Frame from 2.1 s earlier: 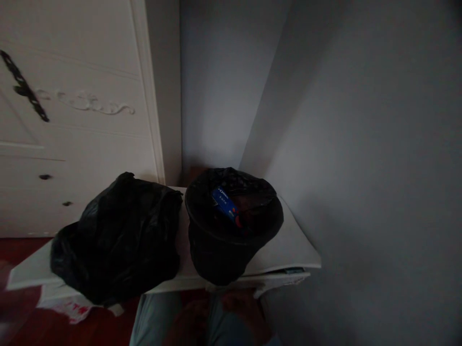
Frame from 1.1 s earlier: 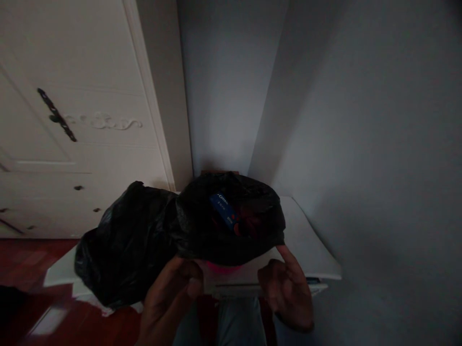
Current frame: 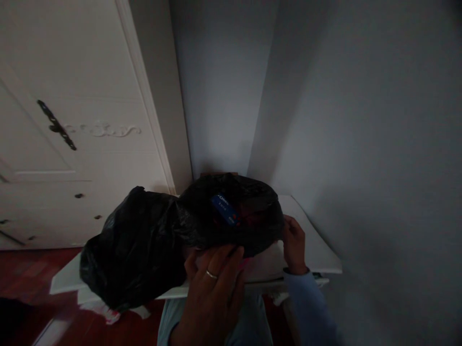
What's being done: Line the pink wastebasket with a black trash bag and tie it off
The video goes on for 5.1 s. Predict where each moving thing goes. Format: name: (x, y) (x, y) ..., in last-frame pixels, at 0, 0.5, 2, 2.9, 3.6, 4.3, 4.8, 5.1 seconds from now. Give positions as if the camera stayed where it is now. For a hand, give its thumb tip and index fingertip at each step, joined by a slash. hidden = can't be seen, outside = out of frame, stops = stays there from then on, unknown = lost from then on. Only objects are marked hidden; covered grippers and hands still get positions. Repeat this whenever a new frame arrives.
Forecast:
black trash bag with rubbish inside: (230, 215) (226, 205) (240, 208) (271, 218) (247, 214) (259, 206) (258, 203) (254, 201)
left hand: (236, 267)/(244, 251) (220, 246)/(238, 240) (218, 271)/(229, 256) (202, 214)/(204, 212) (176, 181)/(167, 174) (198, 227)/(196, 216) (200, 234)/(199, 234) (184, 213)/(177, 215)
right hand: (278, 221)/(276, 219) (271, 193)/(264, 190) (272, 258)/(298, 211) (313, 202)/(316, 197) (324, 205)/(338, 190) (238, 286)/(215, 251) (250, 238)/(230, 235) (260, 228)/(249, 241)

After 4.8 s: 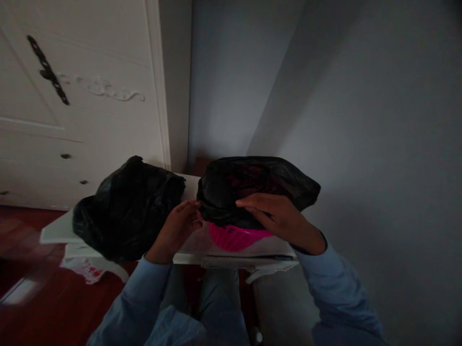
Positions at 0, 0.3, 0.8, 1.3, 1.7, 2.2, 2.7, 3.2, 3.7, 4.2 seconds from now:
black trash bag with rubbish inside: (253, 189) (249, 187) (248, 189) (247, 189) (252, 188) (253, 190) (251, 191) (257, 188) (255, 195) (253, 202)
left hand: (200, 205)/(198, 207) (191, 182)/(184, 183) (197, 186)/(183, 163) (185, 160)/(173, 156) (174, 174)/(173, 159) (203, 156)/(201, 155) (195, 169)/(201, 163) (218, 140)/(220, 153) (231, 153)/(238, 153) (260, 167)/(248, 173)
right hand: (248, 210)/(232, 206) (254, 208)/(242, 218) (309, 190)/(316, 177) (332, 185)/(332, 184) (343, 196)/(340, 183) (319, 184)/(320, 181) (332, 195)/(319, 190) (330, 172)/(316, 171) (317, 168)/(298, 156) (280, 166)/(267, 171)

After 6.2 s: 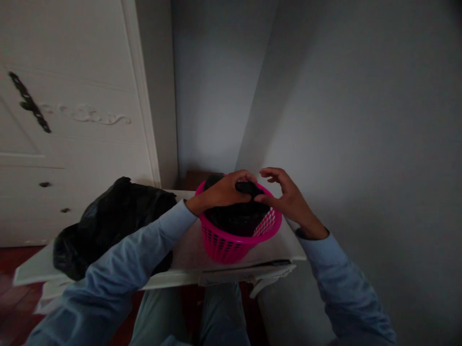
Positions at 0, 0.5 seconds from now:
left hand: (255, 200)/(258, 185) (245, 198)/(269, 188)
right hand: (254, 199)/(259, 172) (262, 194)/(249, 180)

